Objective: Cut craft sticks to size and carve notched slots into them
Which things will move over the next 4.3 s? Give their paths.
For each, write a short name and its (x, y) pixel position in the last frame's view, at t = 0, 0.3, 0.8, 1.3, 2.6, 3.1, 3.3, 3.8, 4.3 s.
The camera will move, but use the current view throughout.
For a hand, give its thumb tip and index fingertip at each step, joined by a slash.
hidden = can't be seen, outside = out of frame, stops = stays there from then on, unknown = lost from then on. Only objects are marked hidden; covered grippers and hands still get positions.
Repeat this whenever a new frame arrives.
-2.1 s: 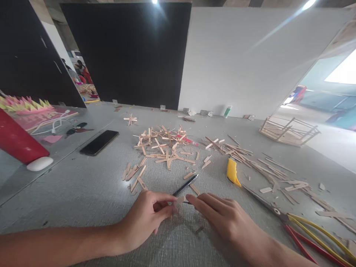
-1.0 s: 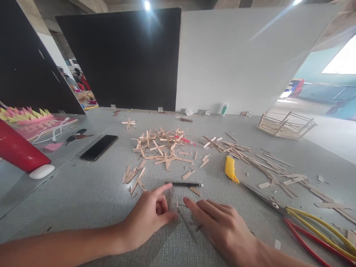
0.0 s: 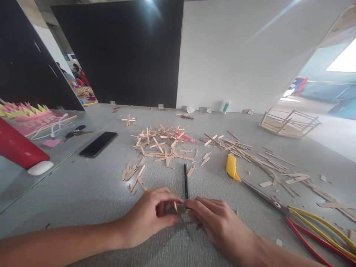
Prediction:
marked wooden craft stick: (175, 206) (178, 202) (180, 198) (181, 195) (186, 193) (179, 199) (180, 205) (171, 211) (173, 181)
slim yellow-handled craft knife: (184, 205) (185, 205) hidden hidden (194, 196) (190, 199) (191, 202) (186, 210) (194, 202)
left hand: (176, 220)/(184, 209) (177, 210)/(177, 216) (164, 188)/(166, 186) (169, 201)/(179, 209) (169, 198)/(172, 181) (168, 195)/(173, 178) (170, 203)/(181, 190) (182, 223)/(185, 214) (171, 192)/(160, 211)
right hand: (193, 211)/(185, 211) (196, 210)/(184, 206) (202, 206)/(187, 199) (209, 205)/(188, 194) (201, 198)/(192, 199) (202, 201)/(191, 204) (200, 202)/(190, 205) (194, 212)/(185, 213) (197, 214)/(183, 194)

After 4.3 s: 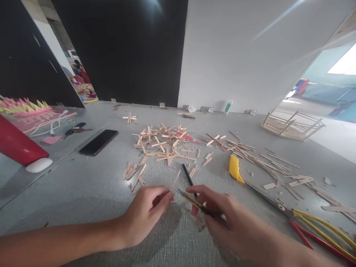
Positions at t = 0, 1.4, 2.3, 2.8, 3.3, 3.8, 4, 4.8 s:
marked wooden craft stick: (175, 182) (178, 198) (178, 196) (185, 199) (186, 197) (184, 202) (186, 205) (180, 212)
slim yellow-handled craft knife: (197, 204) (200, 209) (187, 214) (200, 208) (193, 211) (189, 219) (197, 217) (192, 221)
left hand: (173, 193)/(162, 212) (171, 192)/(167, 195) (179, 216)/(175, 238) (178, 218)/(168, 241) (175, 212)/(175, 233) (178, 221)/(172, 240) (178, 225)/(174, 245) (182, 235)/(194, 207)
right hand: (201, 216)/(186, 196) (229, 241)/(204, 210) (189, 222)/(192, 244) (203, 215)/(213, 236) (193, 219)/(203, 239) (188, 225)/(192, 250) (201, 220)/(223, 245) (195, 225)/(202, 244)

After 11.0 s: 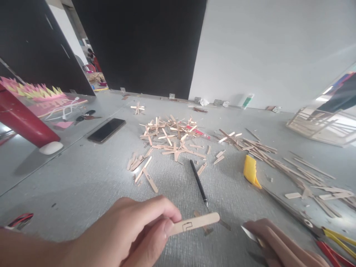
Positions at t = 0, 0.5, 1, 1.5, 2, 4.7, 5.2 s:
slim yellow-handled craft knife: hidden (260, 234) (252, 226) (230, 241) (214, 242) (206, 230) hidden

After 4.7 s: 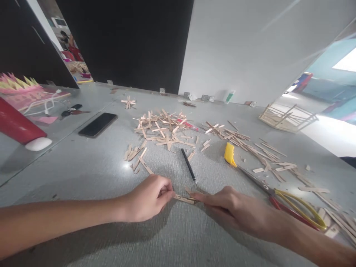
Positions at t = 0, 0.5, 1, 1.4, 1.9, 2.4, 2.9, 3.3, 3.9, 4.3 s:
marked wooden craft stick: (182, 199) (183, 199) (181, 196) (179, 189) (177, 185) (176, 183) (172, 178) (175, 177) (175, 179) (177, 179)
slim yellow-handled craft knife: (195, 199) hidden hidden hidden (188, 197) (194, 193) (181, 182) (189, 176) (181, 184) (184, 191)
left hand: (176, 192)/(166, 205) (176, 192)/(165, 204) (176, 193)/(166, 202) (175, 190)/(167, 201) (175, 188)/(166, 201) (172, 188)/(164, 201) (173, 183)/(167, 196) (171, 181)/(168, 196) (173, 183)/(165, 202) (171, 187)/(164, 204)
right hand: (207, 205)/(190, 200) (214, 197)/(206, 212) unknown

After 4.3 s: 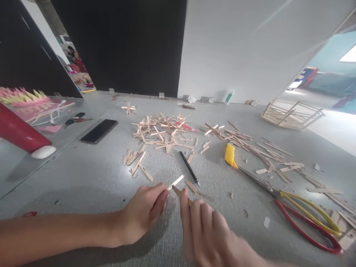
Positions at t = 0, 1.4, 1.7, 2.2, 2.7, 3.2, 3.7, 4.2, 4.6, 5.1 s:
marked wooden craft stick: (175, 183) (170, 190) (170, 189) (178, 194) (170, 169) (169, 178) (173, 185) (174, 203) stops
slim yellow-handled craft knife: (181, 195) (179, 209) (179, 206) (191, 207) (206, 177) (191, 179) (193, 182) (188, 199) (184, 205) (184, 207)
left hand: (168, 191)/(161, 210) (173, 207)/(189, 197) (175, 204)/(183, 224) (174, 202)/(174, 214) (168, 176)/(175, 192) (167, 189)/(167, 186) (167, 196)/(160, 219) (163, 199)/(154, 216) (167, 201)/(154, 217) (167, 200)/(153, 218)
right hand: (194, 209)/(183, 196) (187, 218)/(181, 236) (186, 217)/(178, 231) (196, 209)/(188, 214) (208, 185)/(201, 179) (198, 188)/(187, 176) (199, 189)/(186, 180) (220, 197)/(194, 195) (215, 208)/(186, 198) (216, 210)/(188, 200)

